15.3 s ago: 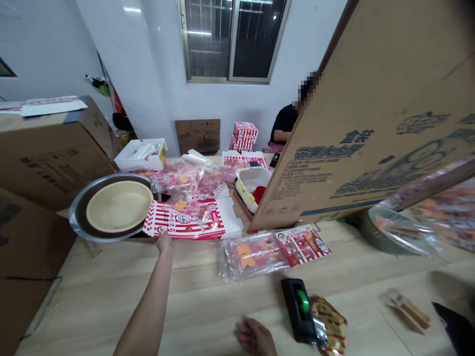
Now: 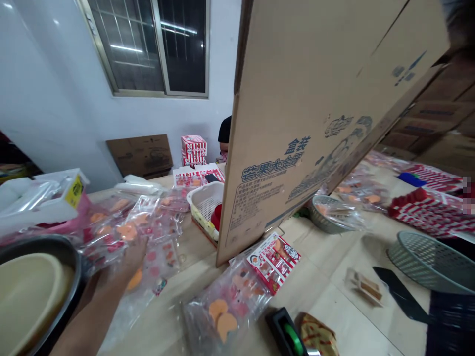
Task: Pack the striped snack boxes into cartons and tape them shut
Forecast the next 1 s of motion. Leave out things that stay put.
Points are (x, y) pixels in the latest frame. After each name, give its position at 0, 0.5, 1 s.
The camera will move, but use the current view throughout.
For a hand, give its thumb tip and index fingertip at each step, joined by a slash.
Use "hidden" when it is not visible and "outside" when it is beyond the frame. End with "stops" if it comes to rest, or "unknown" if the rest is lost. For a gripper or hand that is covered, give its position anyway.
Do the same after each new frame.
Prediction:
clear packet with orange and red pieces: (147, 271) (159, 297) (158, 299)
left hand: (147, 245)/(149, 241) (176, 330)/(184, 306) (162, 345)/(165, 343)

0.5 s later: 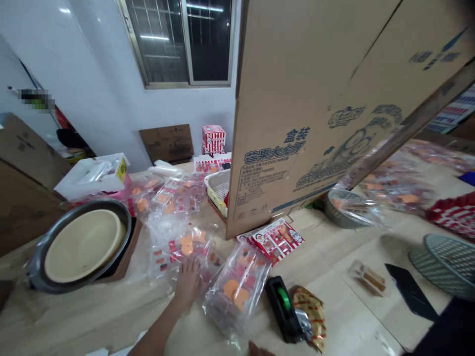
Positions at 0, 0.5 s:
stack of clear packets with orange pieces: (237, 283) (233, 275)
left hand: (193, 275)/(199, 262) (183, 281)/(185, 281)

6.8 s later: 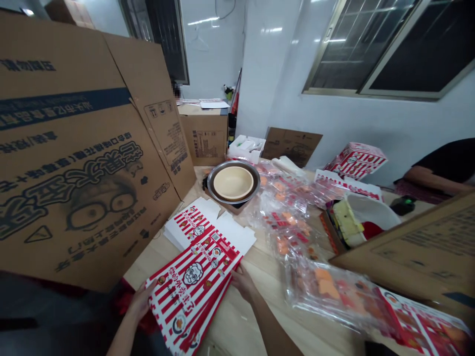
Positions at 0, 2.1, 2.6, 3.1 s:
stack of flat red-striped snack boxes: (197, 274) (216, 267) (206, 244) (210, 243)
left hand: (160, 280)/(158, 275) (186, 230)/(182, 238) unknown

